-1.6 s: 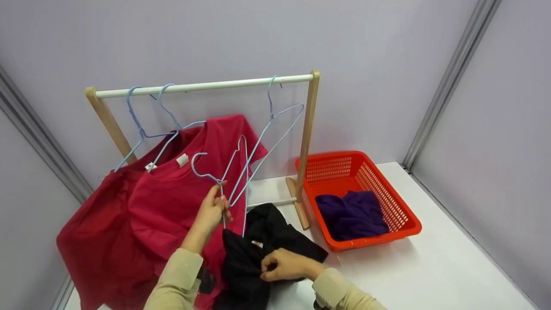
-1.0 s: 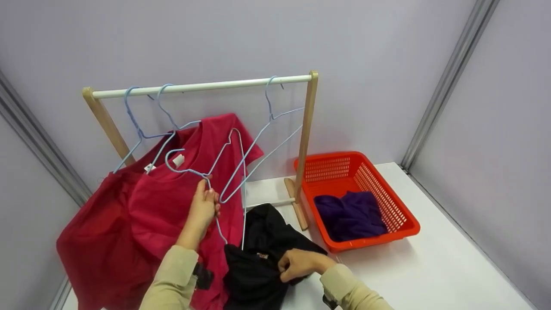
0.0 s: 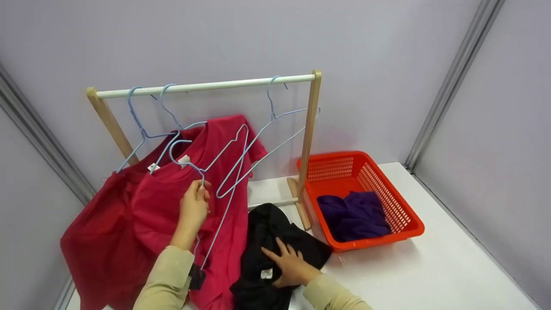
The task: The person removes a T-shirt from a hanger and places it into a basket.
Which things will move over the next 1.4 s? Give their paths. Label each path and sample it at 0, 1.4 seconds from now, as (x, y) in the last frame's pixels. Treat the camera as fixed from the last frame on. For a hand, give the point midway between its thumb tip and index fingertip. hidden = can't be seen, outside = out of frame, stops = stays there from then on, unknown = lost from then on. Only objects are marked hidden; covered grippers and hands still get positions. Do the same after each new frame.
black T-shirt: (271, 251) (285, 213)
light blue wire hanger: (215, 179) (215, 162)
left hand: (209, 184) (199, 164)
right hand: (268, 265) (306, 196)

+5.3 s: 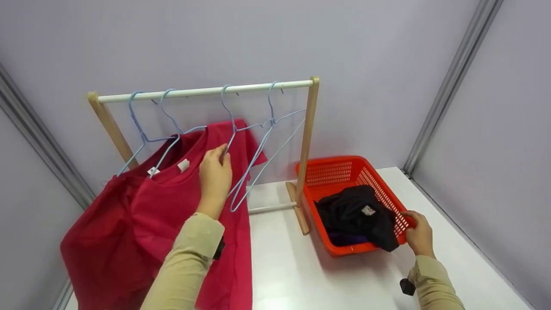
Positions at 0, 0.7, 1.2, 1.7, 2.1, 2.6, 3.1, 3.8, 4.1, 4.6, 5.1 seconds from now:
pink T-shirt: (185, 205) (185, 205) (207, 213) (208, 214) (210, 216) (209, 215) (212, 217) (214, 208) (212, 211) (215, 221) (222, 228)
light blue wire hanger: (239, 150) (228, 155) stops
light blue wire hanger: (181, 145) (181, 145) (180, 145) (182, 146) (188, 146) (188, 145) (191, 145) (175, 140) (172, 152) (180, 189) (189, 203)
left hand: (227, 148) (159, 150) (159, 162) (170, 164) (175, 164) (175, 165) (178, 159) (162, 158) (161, 173) (168, 206) (182, 221)

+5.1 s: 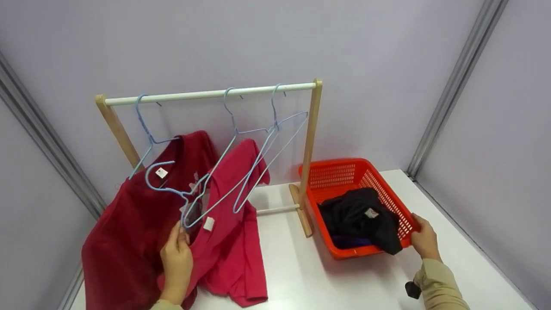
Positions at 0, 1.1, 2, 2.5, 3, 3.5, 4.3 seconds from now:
pink T-shirt: (226, 228) (241, 251) (247, 253) (250, 254) (251, 258) (250, 262) (246, 254)
light blue wire hanger: (193, 205) (234, 230) (263, 235) (265, 239) (260, 238) (260, 234) (240, 236)
left hand: (186, 223) (227, 240) (254, 249) (256, 256) (258, 238) (266, 225) (240, 233)
right hand: (413, 222) (358, 195) (291, 215) (285, 225) (280, 225) (278, 218) (307, 192)

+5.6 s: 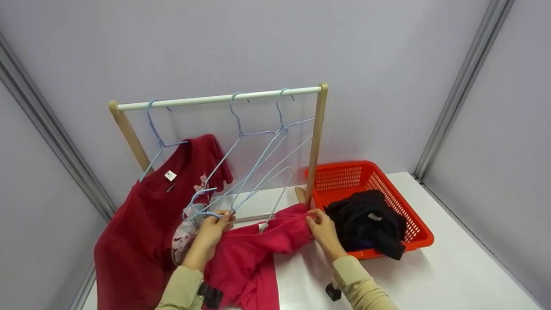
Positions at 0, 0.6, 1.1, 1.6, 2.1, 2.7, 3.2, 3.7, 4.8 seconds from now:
pink T-shirt: (250, 256) (254, 268) (257, 276) (257, 270) (257, 272) (262, 263) (259, 266) stops
light blue wire hanger: (245, 217) (257, 210) (257, 209) (256, 211) (252, 208) (242, 207) (231, 212) (229, 221) (234, 239)
left hand: (232, 211) (243, 202) (251, 203) (257, 220) (251, 214) (234, 207) (224, 209) (218, 217) (223, 232)
right hand: (306, 215) (255, 248) (247, 256) (251, 250) (251, 258) (255, 294) (268, 275) (269, 276) (281, 247)

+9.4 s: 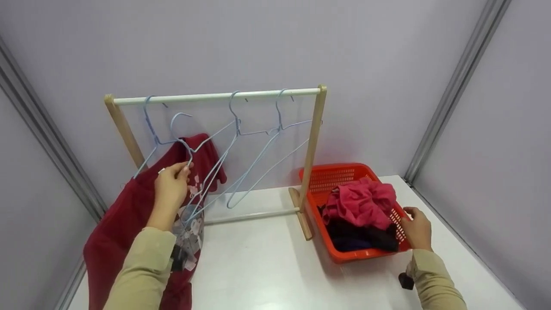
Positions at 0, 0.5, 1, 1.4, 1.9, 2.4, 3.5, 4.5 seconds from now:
dark red printed T-shirt: (138, 226) (138, 226) (138, 226) (138, 226) (138, 226) (159, 224) (164, 217) (164, 226)
light blue wire hanger: (204, 166) (200, 156) (204, 151) (202, 155) (194, 160) stops
light blue wire hanger: (158, 152) (158, 152) (158, 152) (158, 152) (158, 152) (160, 151) (144, 148) (127, 188)
left hand: (189, 164) (185, 150) (188, 145) (187, 150) (168, 145) (144, 156) (134, 157) (117, 200)
right hand: (403, 211) (403, 222) (407, 223) (412, 224) stops

